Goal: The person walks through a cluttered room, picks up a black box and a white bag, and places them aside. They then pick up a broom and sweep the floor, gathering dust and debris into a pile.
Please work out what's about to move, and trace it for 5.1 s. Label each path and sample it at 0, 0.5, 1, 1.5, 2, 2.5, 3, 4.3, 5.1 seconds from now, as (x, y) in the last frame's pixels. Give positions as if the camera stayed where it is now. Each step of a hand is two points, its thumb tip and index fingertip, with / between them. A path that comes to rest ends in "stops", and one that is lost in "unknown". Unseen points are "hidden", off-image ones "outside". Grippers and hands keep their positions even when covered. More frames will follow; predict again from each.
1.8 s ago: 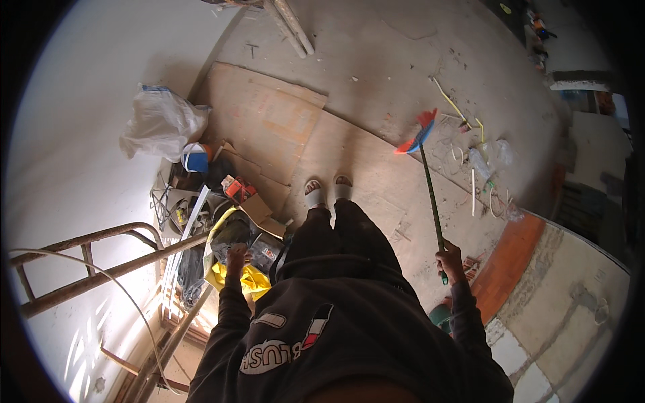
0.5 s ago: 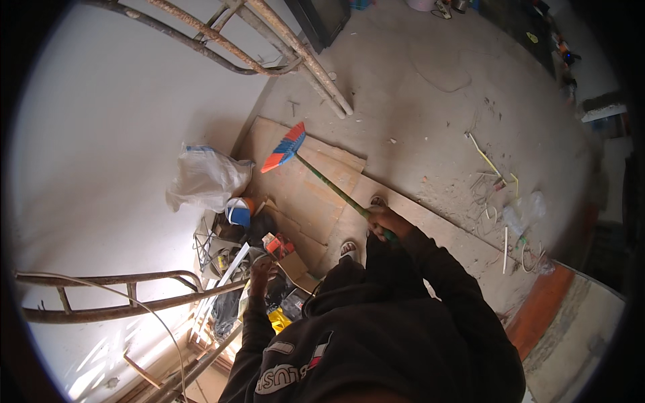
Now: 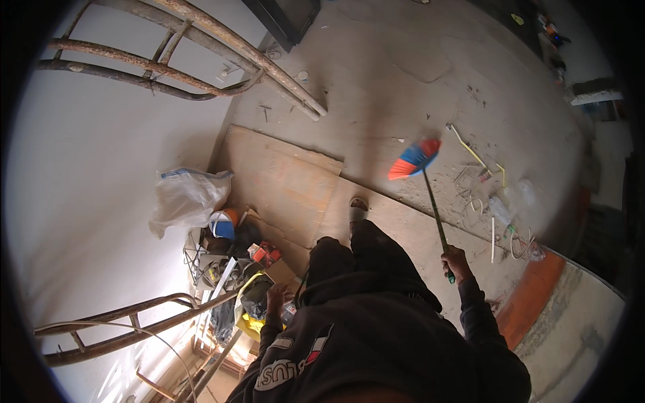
broom with green handle and red-blue bristles: (430, 193) (377, 184) (433, 181) (344, 92) (354, 88) (452, 123) (399, 80) (270, 42) (245, 62)
left hand: (286, 285)/(286, 283) (271, 241)/(273, 239) (264, 269)/(265, 270) (235, 198)/(238, 198) (282, 217)/(283, 219) (295, 167)/(297, 169) (290, 152)/(292, 154) (320, 118)/(322, 125) (374, 101)/(375, 112)
right hand: (445, 258)/(443, 254) (417, 256)/(412, 242) (436, 266)/(434, 254) (381, 164)/(375, 151) (391, 131)/(386, 129) (482, 193)/(476, 181) (484, 149)/(473, 127) (326, 11)/(312, 15) (286, 19)/(274, 27)

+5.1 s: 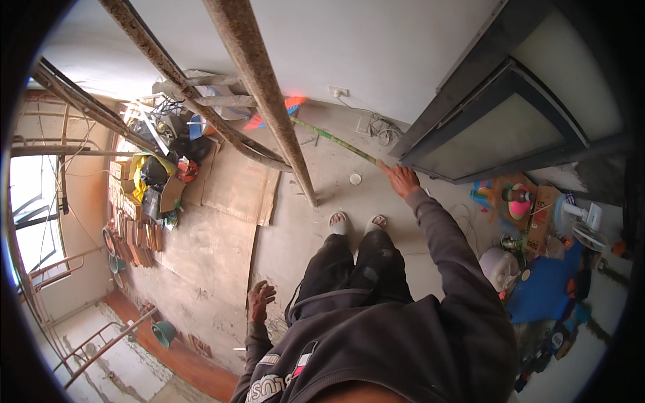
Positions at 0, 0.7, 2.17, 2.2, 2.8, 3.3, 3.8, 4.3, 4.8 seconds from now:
broom with green handle and red-blue bristles: (324, 134) (337, 142) (391, 184) (391, 183) (396, 199) (337, 151) (379, 191) (396, 223) (362, 161)
left hand: (266, 286)/(266, 282) (277, 280)/(279, 278) (341, 311)/(342, 309) (343, 312)/(344, 311) (333, 321)/(334, 319) (336, 315)/(335, 312) (380, 309)/(380, 307) (356, 319)/(356, 317) (361, 326)/(362, 323)
right hand: (395, 173)/(382, 160) (416, 188)/(401, 174) (483, 221)/(468, 205) (485, 221)/(470, 205) (481, 251)/(469, 232) (389, 164)/(383, 160) (442, 178)/(433, 176) (503, 219)/(482, 209) (438, 171)/(421, 161)

